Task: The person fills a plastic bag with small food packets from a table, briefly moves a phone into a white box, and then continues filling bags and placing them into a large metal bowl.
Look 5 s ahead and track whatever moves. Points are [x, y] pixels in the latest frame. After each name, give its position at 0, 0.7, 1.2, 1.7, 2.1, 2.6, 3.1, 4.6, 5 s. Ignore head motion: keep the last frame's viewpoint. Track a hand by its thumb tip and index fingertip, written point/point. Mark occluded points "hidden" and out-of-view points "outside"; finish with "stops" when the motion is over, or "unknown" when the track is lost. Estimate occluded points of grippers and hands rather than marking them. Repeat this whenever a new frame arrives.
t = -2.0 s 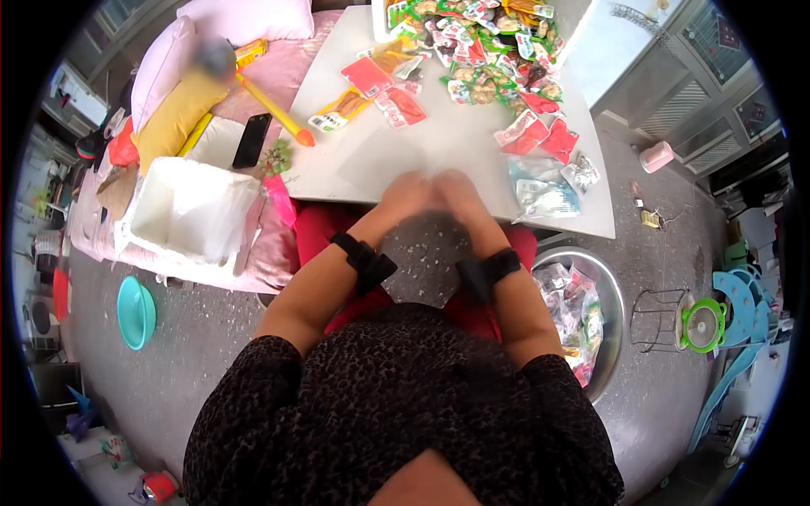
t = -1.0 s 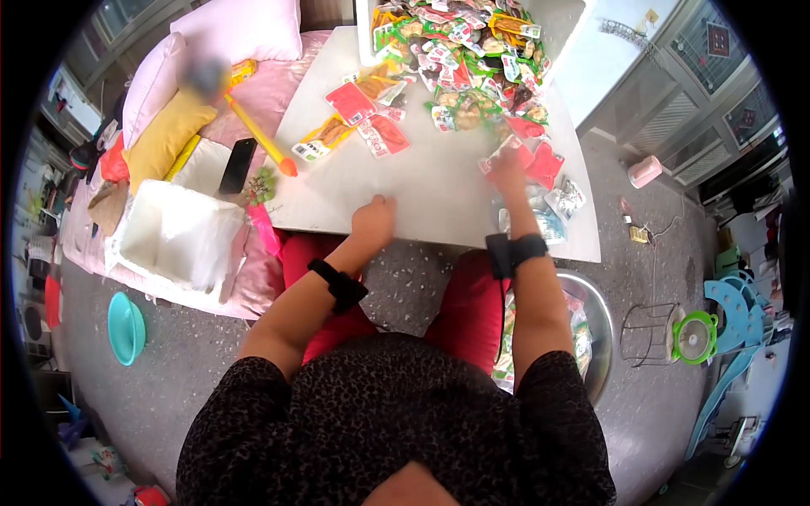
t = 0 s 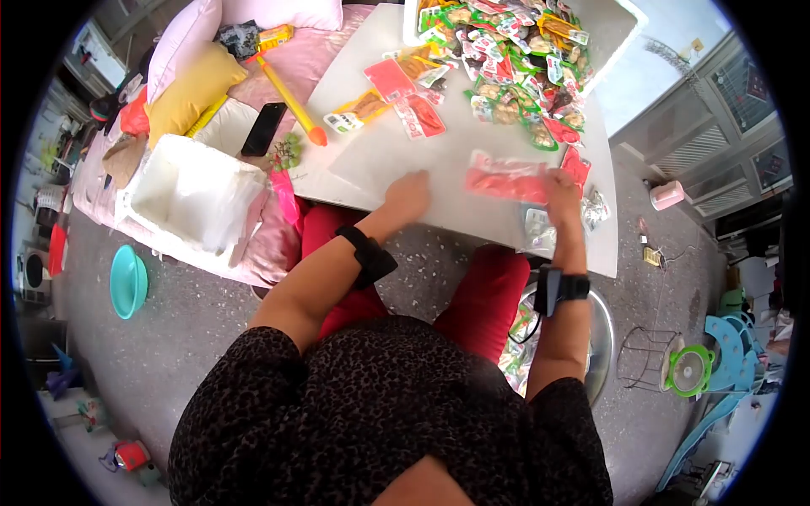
clear plastic zip bag: [380, 164] [402, 174] [399, 170] [419, 190] [419, 190] [419, 190] [401, 176] [400, 180] [411, 200]
red snack packet: [509, 180] [445, 188] [401, 160] [424, 181] [424, 181] [424, 181] [407, 167] [391, 163] [416, 167]
red snack packet: [419, 115] [419, 115] [419, 115] [421, 112] [434, 110] [492, 177] [500, 215] [406, 185] [415, 204]
left hand: [426, 188]/[422, 184] [447, 197]/[450, 192] [446, 195]/[445, 185] [440, 129]/[420, 111] [442, 138]/[436, 124] [464, 174]/[470, 173] [451, 217]/[447, 200] [443, 215]/[440, 212] [420, 145]/[415, 134]
right hand: [541, 171]/[542, 179] [473, 194]/[471, 199] [466, 190]/[463, 185] [481, 190]/[483, 181] [483, 191]/[484, 182] [525, 170]/[501, 170] [525, 232]/[526, 225] [450, 209]/[448, 215] [473, 201]/[476, 192]

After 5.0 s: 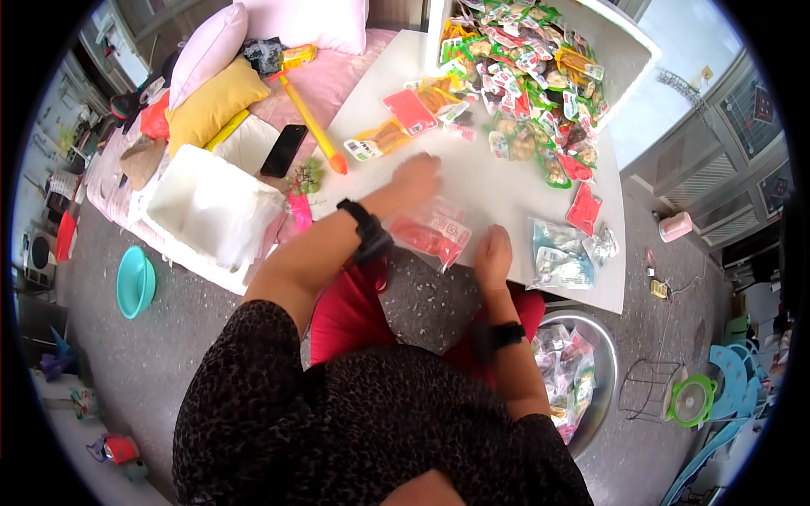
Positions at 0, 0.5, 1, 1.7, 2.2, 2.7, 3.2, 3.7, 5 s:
clear plastic zip bag: [425, 233] [425, 233] [425, 233] [425, 233] [425, 233] [425, 233] [421, 210] [426, 212] [430, 216]
red snack packet: [440, 213] [440, 213] [440, 213] [440, 213] [440, 213] [431, 207] [423, 202] [428, 202] [409, 230]
red snack packet: [430, 237] [430, 237] [430, 237] [430, 237] [430, 237] [430, 237] [415, 218] [419, 221] hidden
red snack packet: [410, 110] [410, 105] [411, 105] [413, 115] [453, 152] [468, 225] [521, 265] [509, 265] [433, 220]
left hand: [439, 180]/[435, 168] [427, 136]/[423, 120] [426, 131]/[420, 115] [440, 144]/[432, 132] [416, 133]/[417, 137] [431, 198]/[431, 202] [466, 254]/[463, 237] [463, 251]/[457, 244] [451, 278]/[454, 264]
right hand: [487, 238]/[491, 228] [485, 237]/[489, 229] [484, 238]/[488, 231] [484, 239]/[488, 232] [492, 237]/[496, 231] [519, 237]/[507, 233] [542, 273]/[540, 261] [527, 271]/[525, 258] [468, 253]/[467, 247]

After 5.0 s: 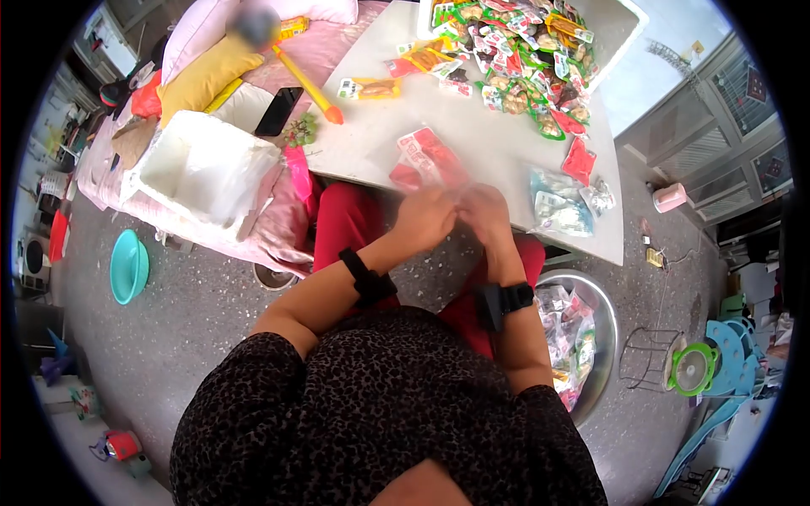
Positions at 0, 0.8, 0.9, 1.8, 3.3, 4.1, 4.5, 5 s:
clear plastic zip bag: [427, 167] [419, 168] [418, 169] [411, 229] hidden hidden hidden hidden
red snack packet: [406, 173] [392, 162] [392, 162] [408, 239] hidden hidden hidden hidden
red snack packet: [432, 157] [422, 154] [423, 155] [467, 261] hidden hidden hidden hidden
clear plastic zip bag: hidden hidden hidden hidden hidden [236, 180] [254, 144] [482, 215]
left hand: [452, 214]/[454, 198] [434, 228]/[441, 213] [430, 223]/[436, 209] [437, 204]/[444, 201] [373, 212]/[375, 209] [214, 173]/[214, 176] [253, 138]/[260, 143] [456, 182]/[469, 182]
right hand: [467, 194]/[466, 189] [461, 201]/[458, 196] [469, 199]/[469, 194] [492, 247]/[492, 235] [532, 265]/[538, 256] [504, 260]/[506, 252] [507, 253]/[512, 245] [487, 229]/[471, 214]

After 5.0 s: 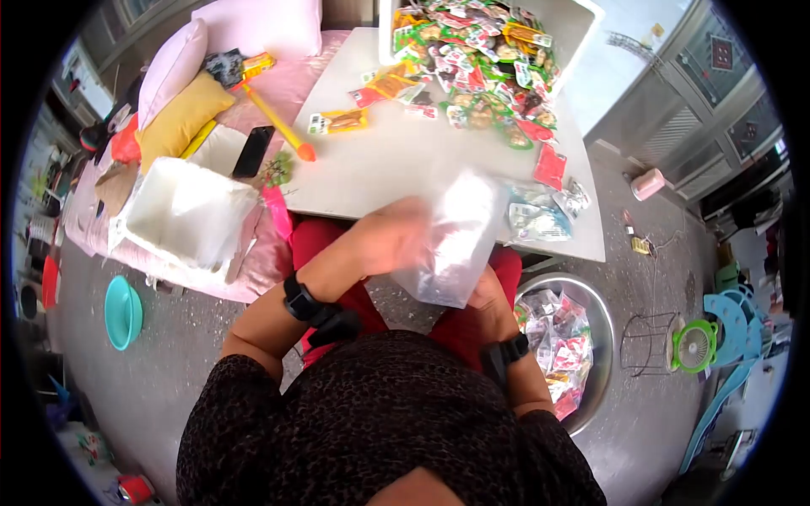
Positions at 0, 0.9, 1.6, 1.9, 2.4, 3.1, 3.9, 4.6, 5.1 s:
clear plastic zip bag: [453, 238] [406, 195] [387, 178] [393, 171] [398, 163] [397, 159] [391, 166] [396, 166] [397, 171]
red snack packet: [551, 166] [551, 166] [551, 166] [551, 166] [551, 163] [542, 160] [462, 202] [450, 194] [443, 193]
left hand: [422, 212]/[436, 210] [388, 179]/[382, 176] [423, 194]/[422, 196] [409, 186]/[409, 185] [428, 197]/[422, 197] [427, 196]/[422, 197] [425, 190]/[423, 192] [438, 205]/[441, 195] [439, 208]/[441, 199]
right hand: [461, 250]/[445, 237] [437, 202]/[439, 208] [428, 192]/[427, 193] [439, 186]/[442, 188] [528, 164]/[540, 159] [538, 162]/[547, 158] [476, 234]/[477, 213] [454, 223]/[455, 207] [468, 210]/[474, 203]

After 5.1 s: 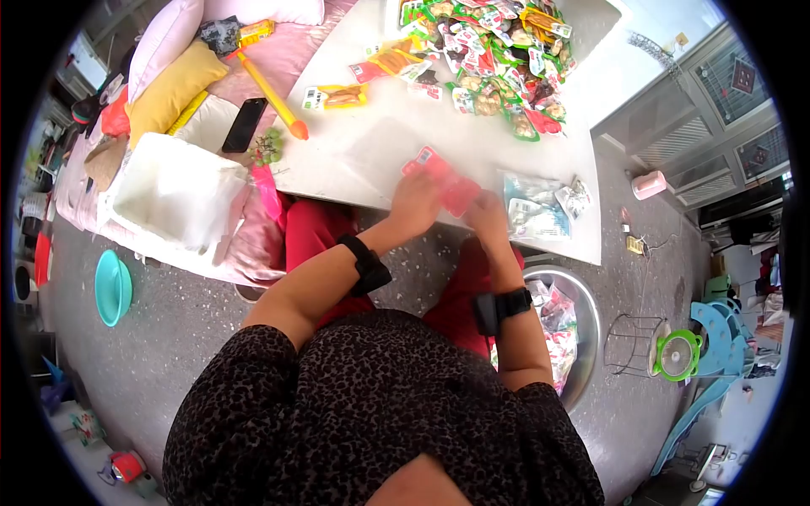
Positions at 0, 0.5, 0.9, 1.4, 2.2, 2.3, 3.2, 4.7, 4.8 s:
clear plastic zip bag: [395, 157] [390, 150] [390, 153] [394, 157] [394, 163] [394, 164] [390, 166] [380, 183] [380, 183]
red snack packet: [442, 181] [407, 150] [408, 148] [403, 151] [401, 158] [402, 162] [385, 161] [389, 152] [389, 152]
red snack packet: [543, 121] [543, 121] [543, 120] [553, 136] [458, 213] [452, 210] [414, 183] [377, 181] [377, 181]
left hand: [437, 199]/[439, 189] [433, 194]/[433, 189] [435, 196]/[434, 190] [433, 198]/[434, 189] [443, 186]/[444, 181] [445, 195]/[446, 188] [439, 197]/[438, 194] [375, 85]/[373, 76] [375, 78]/[372, 70]
right hand: [467, 203]/[473, 196] [488, 153]/[486, 150] [538, 126]/[544, 132] [560, 142]/[562, 145] [479, 204]/[473, 199] [468, 198]/[463, 193] [450, 188]/[449, 184] [458, 191]/[460, 182] [458, 192]/[460, 182]

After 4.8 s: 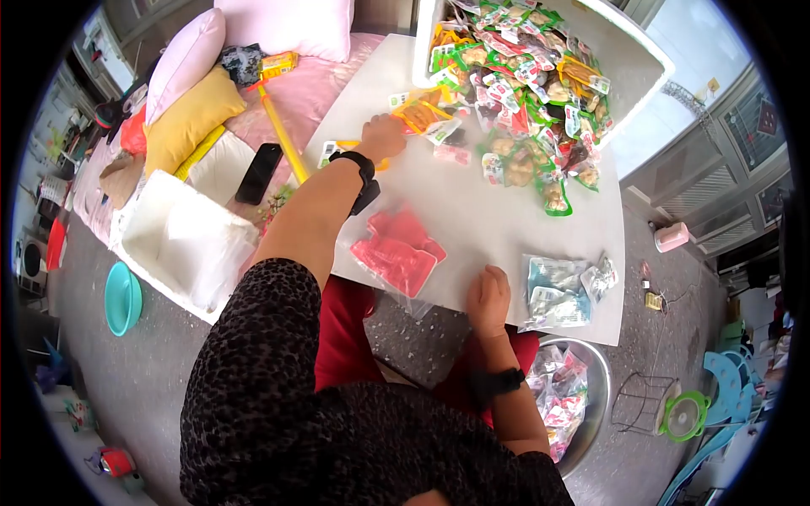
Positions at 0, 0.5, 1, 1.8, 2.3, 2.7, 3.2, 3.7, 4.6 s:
clear plastic zip bag: [399, 256] [399, 256] [399, 256] [397, 236] [398, 238] [401, 239] [412, 258] [415, 254] [413, 242]
red snack packet: [394, 262] [394, 262] [394, 262] [379, 245] [375, 248] [379, 254] [385, 271] hidden hidden
red snack packet: [395, 124] [412, 117] [436, 200] [498, 304] [471, 327] [464, 316] [433, 286] [419, 266] [412, 273]
left hand: [399, 137]/[397, 127] [395, 128]/[394, 125] [422, 225]/[420, 208] [427, 310]/[432, 276] [420, 297]/[424, 279] [430, 296]/[433, 286] [448, 328]/[449, 319] [445, 325]/[453, 314] [410, 295]/[425, 285]
right hand: [480, 282]/[483, 273] [481, 284]/[485, 275] [473, 295]/[487, 278] [519, 323]/[518, 307] [498, 342]/[493, 327] [488, 327]/[482, 312] [457, 306]/[450, 305] [452, 297]/[448, 288] [496, 313]/[498, 300]

